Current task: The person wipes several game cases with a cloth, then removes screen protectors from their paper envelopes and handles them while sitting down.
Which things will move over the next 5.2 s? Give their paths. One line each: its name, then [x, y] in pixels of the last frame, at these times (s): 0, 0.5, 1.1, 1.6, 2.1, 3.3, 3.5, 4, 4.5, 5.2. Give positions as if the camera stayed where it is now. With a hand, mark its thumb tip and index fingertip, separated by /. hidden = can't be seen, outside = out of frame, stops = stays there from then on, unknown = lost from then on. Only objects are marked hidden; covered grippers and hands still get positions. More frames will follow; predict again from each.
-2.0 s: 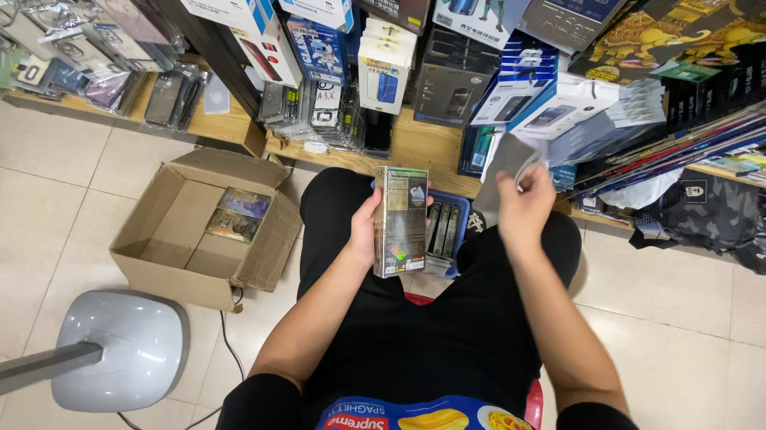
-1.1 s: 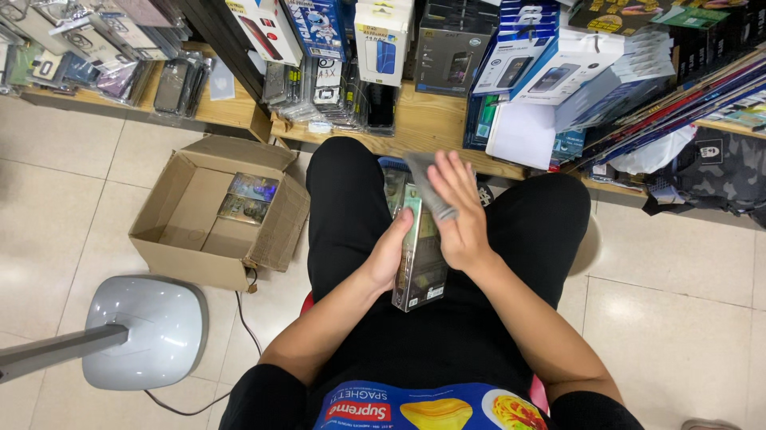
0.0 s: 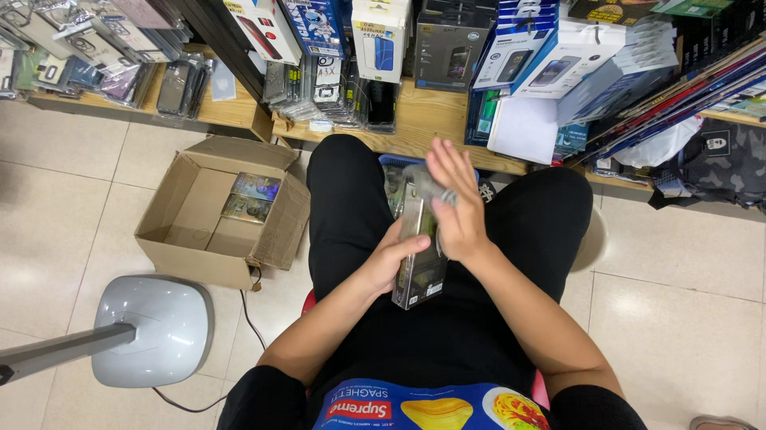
holographic screen protector box: [420, 247] [379, 193] [415, 244] [397, 210] [412, 239] [421, 250] [401, 233] [397, 205] [406, 229] [397, 224]
gray cleaning cloth: [431, 191] [416, 257] [454, 194] [409, 249] [464, 196] [453, 208] [458, 211] [405, 237] [459, 201] [413, 224]
left hand: [441, 243]/[435, 212] [355, 173]/[353, 152] [408, 218]/[404, 178] [382, 197]/[383, 170] [393, 213]/[389, 176] [426, 241]/[428, 206] [405, 228]/[395, 184] [388, 193]/[372, 162] [396, 199]/[381, 169] [395, 203]/[369, 168]
right hand: [441, 200]/[429, 158] [438, 309]/[407, 258] [468, 210]/[445, 177] [428, 296]/[395, 259] [481, 198]/[462, 178] [466, 195]/[437, 176] [486, 193]/[474, 187] [412, 285]/[390, 246] [494, 198]/[474, 191] [418, 260]/[401, 225]

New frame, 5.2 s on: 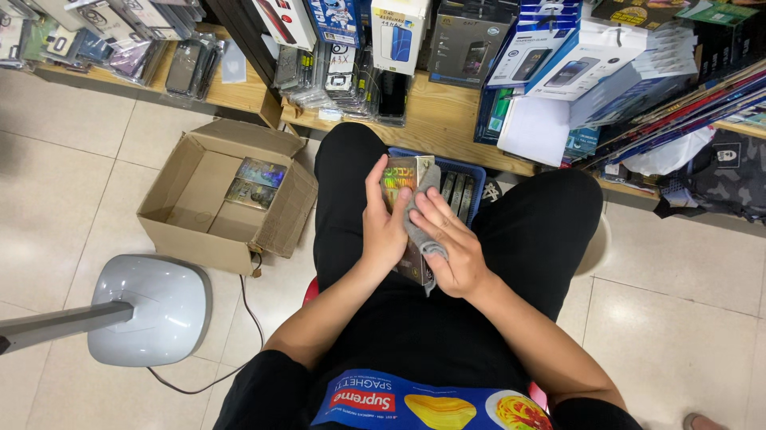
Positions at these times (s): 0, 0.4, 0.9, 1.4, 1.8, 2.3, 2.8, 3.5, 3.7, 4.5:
holographic screen protector box: [408, 215] [424, 228] [396, 198] [412, 206] [431, 243] [398, 190] [429, 245] [411, 204] [421, 208] [434, 273]
gray cleaning cloth: [425, 215] [475, 197] [464, 216] [409, 223] [472, 197] [426, 220] [442, 194] [415, 250] [417, 247] [459, 252]
left hand: [407, 193]/[383, 157] [417, 213]/[388, 172] [366, 171]/[402, 161] [385, 186]/[428, 188] [431, 210]/[435, 184] [368, 178]/[399, 166] [429, 215]/[437, 185] [410, 180]/[405, 165] [399, 182]/[408, 165] [450, 313]/[451, 238]
right hand: [428, 252]/[413, 216] [485, 200]/[479, 197] [482, 218]/[462, 207] [404, 262]/[397, 215] [488, 189]/[471, 159] [407, 278]/[394, 240] [445, 221]/[443, 176] [411, 312]/[392, 276] [420, 299]/[398, 268] [480, 300]/[441, 269]

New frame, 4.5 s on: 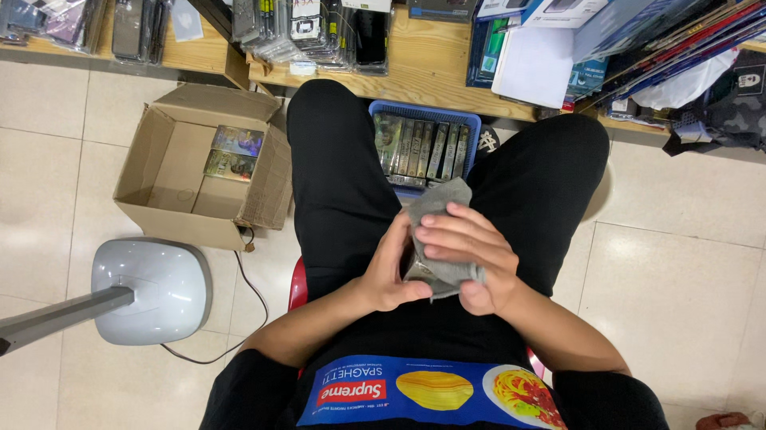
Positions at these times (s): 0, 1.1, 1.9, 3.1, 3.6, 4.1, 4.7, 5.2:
holographic screen protector box: [419, 257] [428, 247] [383, 165] [353, 146] [377, 191] [338, 167] [359, 157] [377, 122]
gray cleaning cloth: [443, 236] [462, 209] [473, 195] [430, 220] [454, 196] [435, 215] [421, 212] [478, 66]
left hand: [437, 301]/[437, 214] [438, 292]/[438, 209] [327, 140]/[385, 127] [282, 200]/[257, 133] [351, 250]/[291, 176] [314, 242]/[241, 161] [369, 199]/[324, 107] [361, 104]/[386, 85]
right hand: [467, 292]/[424, 255] [479, 264]/[442, 224] [475, 265]/[455, 206] [457, 224]/[445, 185] [482, 190]/[460, 154] [480, 200]/[450, 182] [453, 193]/[434, 188] [520, 32]/[497, 40]

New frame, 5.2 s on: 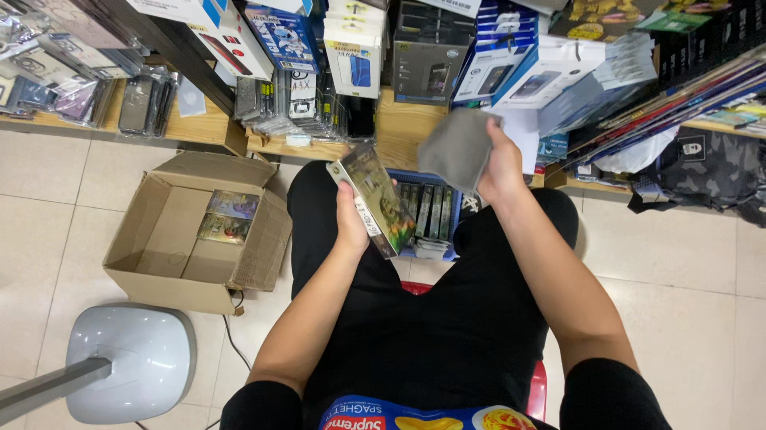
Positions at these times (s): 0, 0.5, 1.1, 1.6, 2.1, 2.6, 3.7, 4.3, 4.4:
holographic screen protector box: [372, 201] [386, 215] [432, 135] [432, 123] [428, 128] [436, 127] [421, 120] [407, 97] [394, 89]
gray cleaning cloth: [458, 149] [433, 52] stops
left hand: [358, 187]/[379, 168] [365, 195]/[376, 164] [437, 125]/[445, 105] [452, 128]/[432, 88] [438, 144]/[440, 101] [446, 162]/[435, 92] [430, 143]/[438, 87] [441, 121]/[453, 109] [441, 119]/[446, 112]
right hand: [492, 125]/[473, 129] [468, 23]/[475, 29] [462, 124]/[471, 93] [447, 127]/[452, 118] [444, 137]/[452, 114] [479, 118]/[457, 98] [440, 126]/[458, 97] [462, 107]/[445, 106] [452, 106]/[436, 118]

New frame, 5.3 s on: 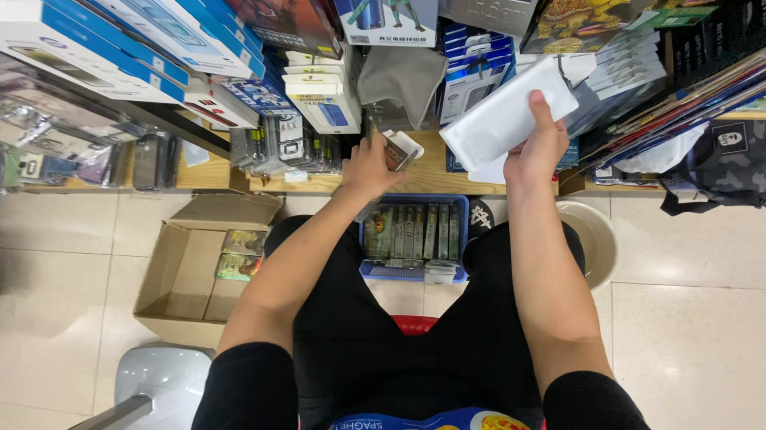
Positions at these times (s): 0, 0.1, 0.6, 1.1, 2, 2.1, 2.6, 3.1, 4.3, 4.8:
stack of white paper envelopes: [507, 116] [506, 118] [487, 100] [472, 109] [429, 130] [428, 126] [409, 158] [414, 159] [418, 153] [418, 153]
left hand: [407, 179]/[382, 150] [405, 169]/[382, 154] [412, 166]/[389, 149] [411, 178]/[393, 164] [395, 147]/[424, 156] [388, 143]/[400, 140] [402, 155]/[395, 151] [481, 208]/[474, 190] [467, 242]/[462, 223] [483, 241]/[480, 223]
right hand: [539, 101]/[543, 110] [533, 100]/[539, 107] [509, 89]/[518, 96] [484, 97]/[496, 99] [419, 144]/[436, 128] [423, 139]/[441, 123] [423, 160]/[430, 147] [418, 163]/[429, 155] [419, 177]/[443, 160] [418, 183]/[430, 179]

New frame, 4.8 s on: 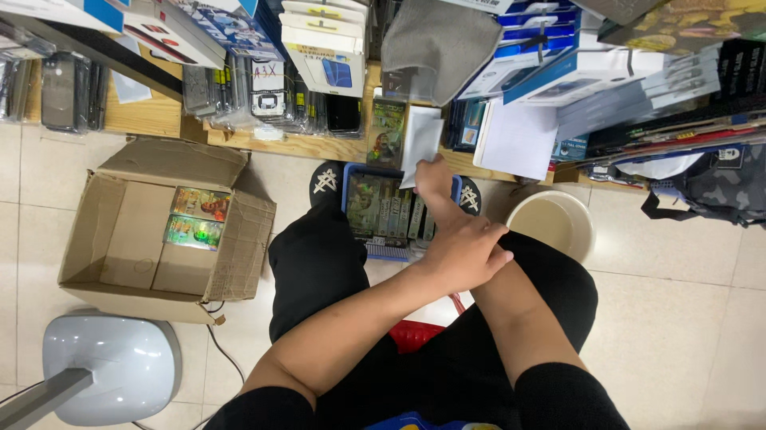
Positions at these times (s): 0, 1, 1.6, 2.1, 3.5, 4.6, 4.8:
single white paper envelope: [421, 149] [435, 151] [442, 190] [475, 231] [448, 223] [387, 173] [412, 187]
black screen protector with gorilla print: hidden hidden [461, 113] [516, 173] [460, 218] [397, 166] [420, 183]
left hand: [507, 258]/[503, 235] [403, 132]/[489, 145] [434, 153]/[483, 164] [476, 201]/[509, 222] [437, 174]/[503, 201] [357, 128]/[425, 131] [391, 149]/[441, 149]
right hand: [420, 164]/[431, 160] [435, 196]/[423, 210] [506, 182]/[487, 172] [528, 169]/[530, 174] [555, 183]/[511, 128] [403, 296]/[375, 248] [435, 265]/[404, 214]

